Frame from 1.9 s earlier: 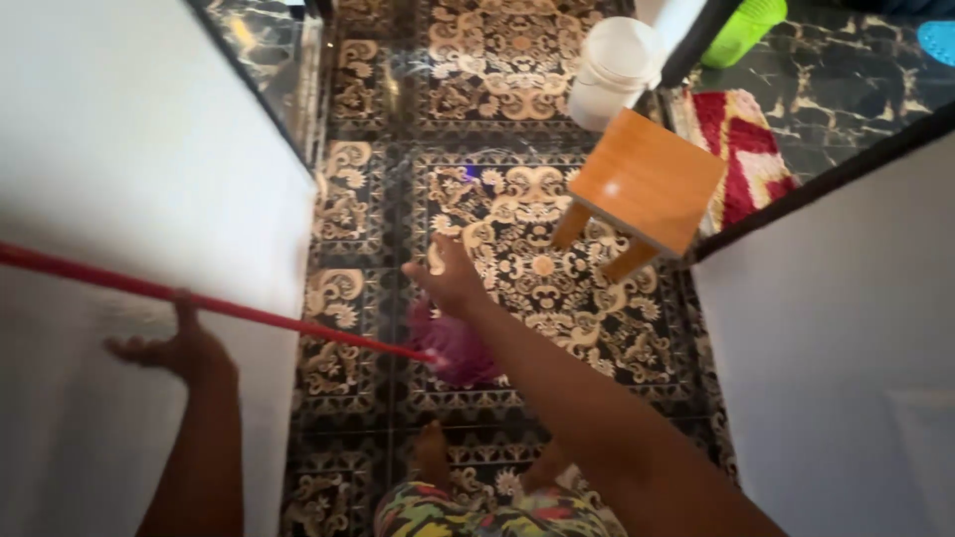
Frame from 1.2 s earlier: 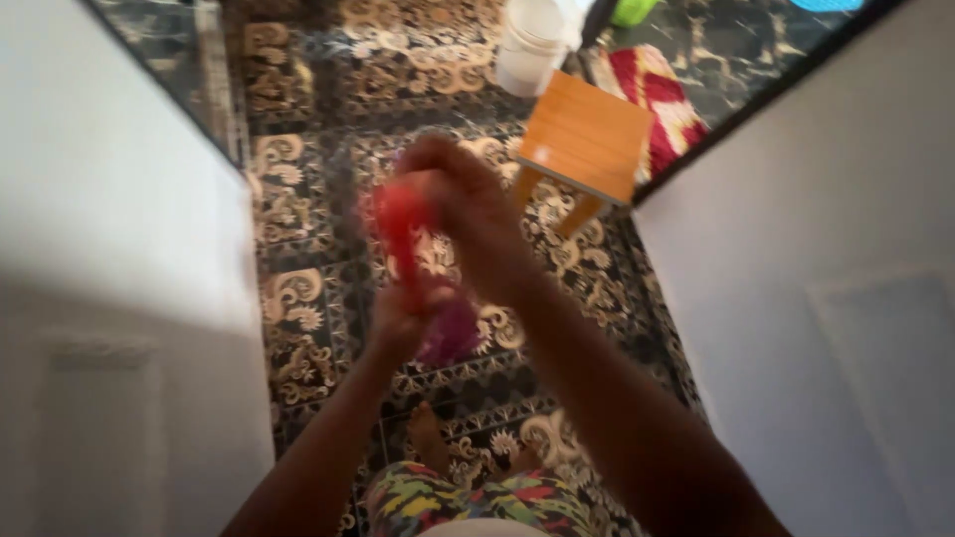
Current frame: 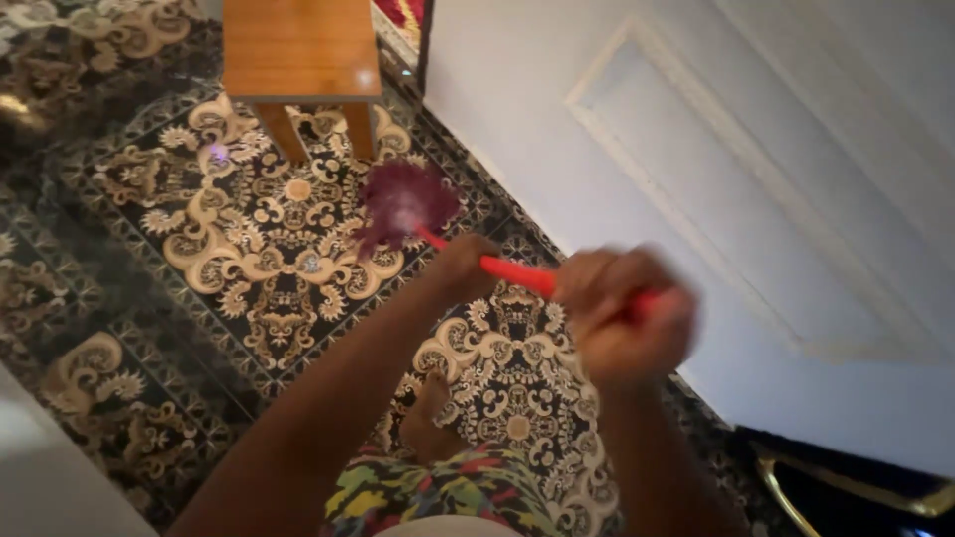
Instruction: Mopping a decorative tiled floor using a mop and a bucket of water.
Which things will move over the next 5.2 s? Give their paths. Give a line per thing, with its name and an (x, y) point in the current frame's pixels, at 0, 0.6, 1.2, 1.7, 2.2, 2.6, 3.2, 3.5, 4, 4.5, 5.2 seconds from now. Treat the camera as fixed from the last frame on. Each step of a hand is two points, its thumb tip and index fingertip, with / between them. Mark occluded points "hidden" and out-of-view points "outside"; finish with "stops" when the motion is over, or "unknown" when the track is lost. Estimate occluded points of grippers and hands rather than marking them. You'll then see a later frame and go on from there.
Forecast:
red-handled mop with purple head: (486, 264) (382, 344) (495, 293) (513, 270) (430, 289) (361, 349) (499, 287) (504, 269) (491, 281) (384, 376) (511, 267)
left hand: (493, 272)/(487, 275) (394, 347)/(387, 349) (521, 285)/(507, 292) (524, 280)/(516, 280) (443, 297)/(432, 304) (380, 344)/(374, 350) (530, 267)/(513, 282) (525, 265)/(514, 271) (488, 288)/(478, 292) (404, 365)/(391, 372) (532, 254)/(525, 259)
right hand: (685, 293)/(604, 310) (531, 269)/(520, 307) (646, 354)/(622, 405) (650, 306)/(637, 337) (603, 163)/(600, 216) (459, 232)/(473, 264) (666, 293)/(664, 366) (527, 313)/(524, 323) (695, 169)/(693, 228) (495, 275)/(507, 315) (605, 308)/(593, 336)

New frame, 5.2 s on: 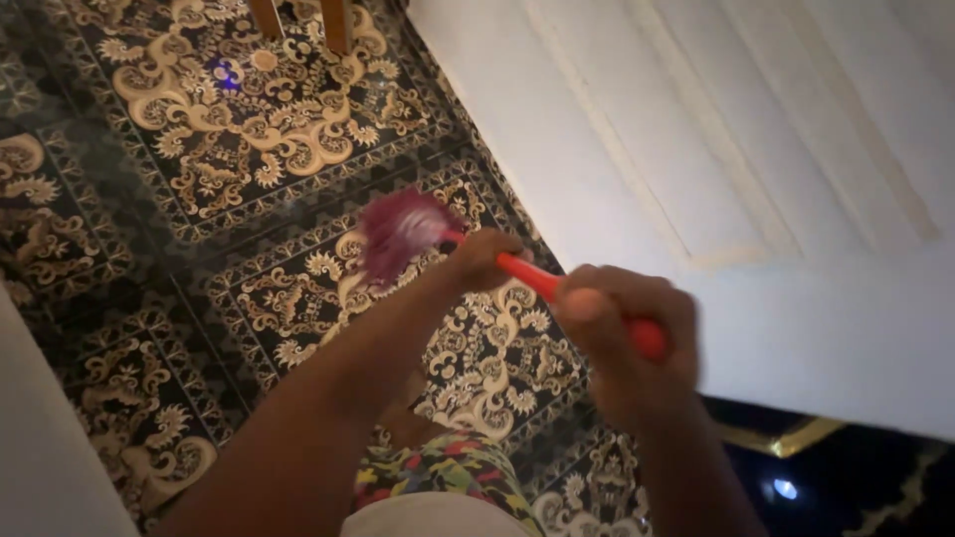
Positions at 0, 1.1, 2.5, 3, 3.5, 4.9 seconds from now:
red-handled mop with purple head: (501, 261) (368, 353) (514, 281) (396, 345) (423, 326) (443, 349)
left hand: (528, 261)/(520, 266) (388, 359)/(376, 364) (523, 281)/(512, 282) (412, 354)/(401, 356) (435, 296)/(433, 314) (451, 355)/(435, 358)
right hand: (582, 296)/(565, 327) (494, 275)/(504, 304) (717, 193)/(722, 242) (528, 241)/(530, 256) (551, 272)/(591, 315) (627, 269)/(647, 307)

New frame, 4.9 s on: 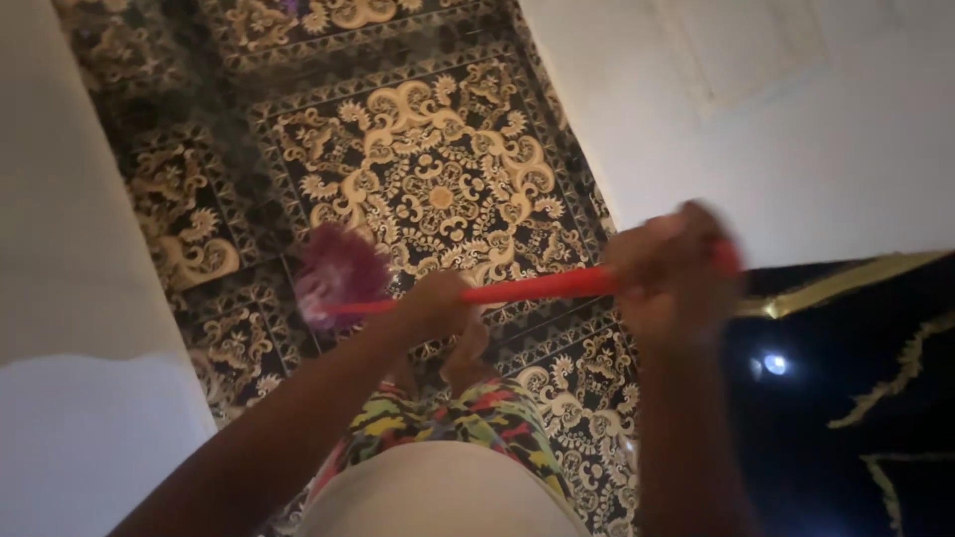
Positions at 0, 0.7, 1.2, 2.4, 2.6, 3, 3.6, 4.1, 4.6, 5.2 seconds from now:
red-handled mop with purple head: (472, 295) (503, 251) (551, 240) (388, 254) (409, 249) (465, 299) (479, 245) (538, 287) (521, 307) (513, 238)
left hand: (476, 310)/(460, 312) (517, 232)/(507, 241) (561, 245)/(555, 243) (403, 236)/(395, 243) (422, 233)/(422, 241) (474, 273)/(464, 287) (493, 210)/(478, 229) (551, 271)/(545, 284) (533, 267)/(528, 280) (520, 220)/(516, 229)
right hand: (673, 224)/(687, 268) (641, 238)/(710, 301) (723, 264)/(699, 280) (479, 303)/(497, 317) (549, 214)/(590, 250) (639, 200)/(685, 236) (503, 363)/(559, 374) (801, 188)/(800, 238) (746, 321)/(798, 345) (621, 330)/(665, 327)

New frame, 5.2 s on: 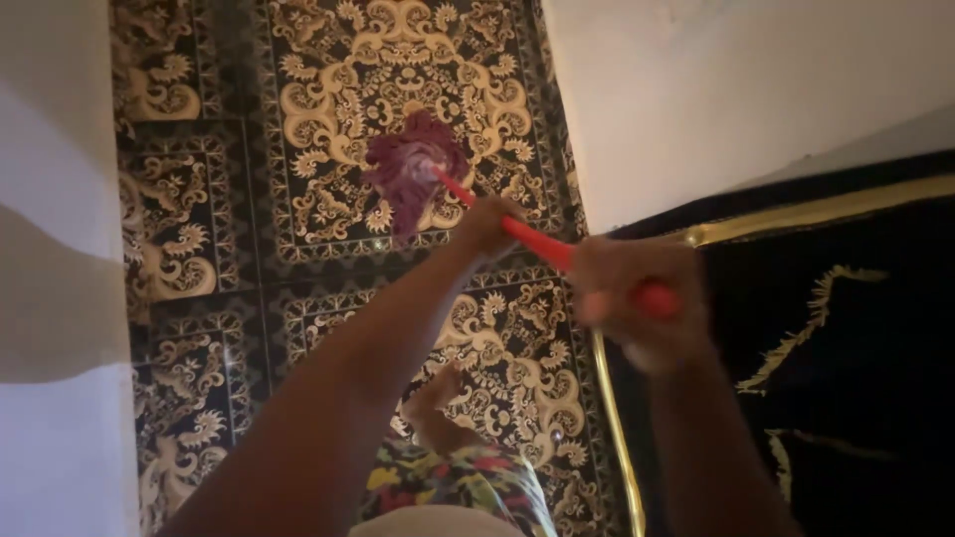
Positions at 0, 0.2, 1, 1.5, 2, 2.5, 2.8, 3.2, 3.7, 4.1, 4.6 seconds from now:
red-handled mop with purple head: (510, 225) (526, 236) (532, 316) (546, 310) (534, 321) (388, 334) (464, 306) (542, 301) (559, 348) (476, 290) (380, 222)
left hand: (525, 223)/(519, 231) (535, 237)/(525, 245) (545, 319)/(542, 313) (572, 311)/(554, 310) (537, 331)/(528, 335) (402, 329)/(397, 332) (472, 275)/(471, 298) (561, 292)/(543, 301) (551, 352)/(546, 358) (484, 292)/(476, 302) (398, 201)/(400, 204)
right hand: (585, 303)/(630, 316) (731, 265)/(722, 293) (787, 300)/(756, 347) (540, 366)/(539, 388) (836, 347)/(794, 399) (545, 301)/(539, 341) (633, 303)/(649, 366) (558, 345)/(560, 374) (895, 401)/(834, 449) (678, 248)/(671, 299) (454, 227)/(483, 261)

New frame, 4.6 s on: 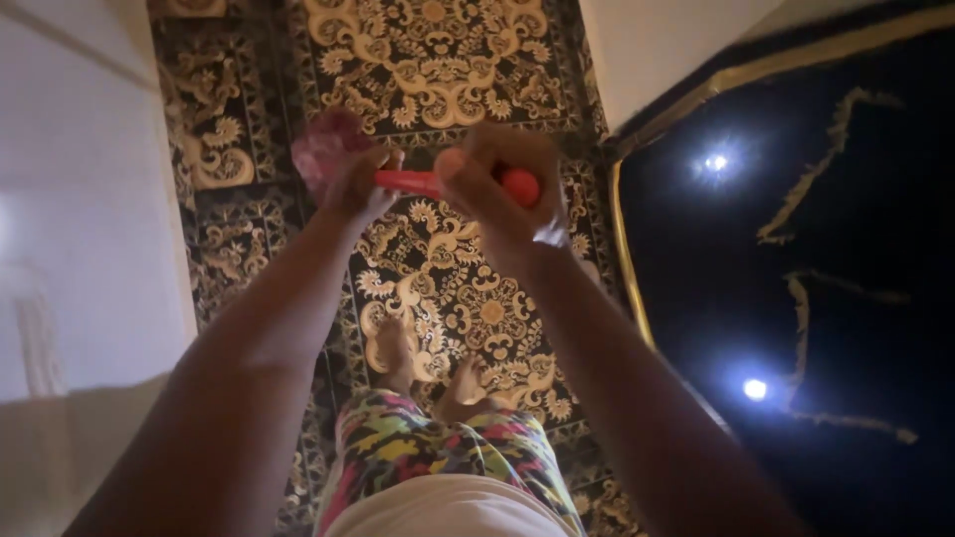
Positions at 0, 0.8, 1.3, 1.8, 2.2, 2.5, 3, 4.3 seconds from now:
red-handled mop with purple head: (385, 179) (487, 239) (508, 233) (522, 273) (456, 280) (466, 295) (556, 288) (449, 297)
left hand: (400, 166)/(402, 169) (507, 218)/(505, 228) (530, 225)/(519, 237) (524, 276)/(523, 289) (467, 274)/(460, 277) (480, 289)/(479, 286) (577, 285)/(568, 291) (459, 293)/(463, 286)
right hand: (464, 165)/(493, 199) (668, 163)/(709, 233) (536, 266)/(552, 297) (797, 208)/(782, 279) (656, 217)/(657, 252) (643, 267)/(664, 304) (605, 359)/(606, 378) (679, 224)/(676, 261)

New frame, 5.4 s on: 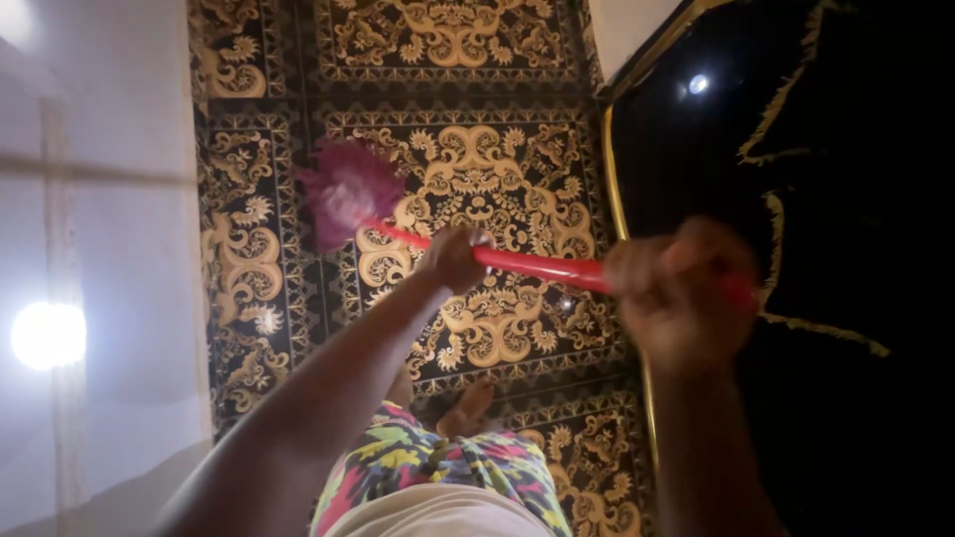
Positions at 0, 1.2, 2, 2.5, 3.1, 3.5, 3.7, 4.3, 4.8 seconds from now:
red-handled mop with purple head: (483, 255) (522, 263) (430, 332) (528, 317) (602, 286) (514, 327) (500, 329) (565, 309) (575, 334)
left hand: (484, 254)/(490, 261) (530, 257)/(525, 258) (432, 330)/(434, 338) (537, 289)/(531, 303) (603, 283)/(592, 293) (505, 325)/(510, 331) (498, 326)/(500, 330) (581, 303)/(568, 307) (564, 342)/(558, 342)
right hand: (672, 256)/(657, 274) (583, 318)/(598, 332) (617, 263)/(620, 308) (805, 334)/(788, 382) outside/(924, 358) (795, 292)/(772, 344) (758, 286)/(751, 341) (646, 404)/(637, 438) (915, 374)/(865, 405)

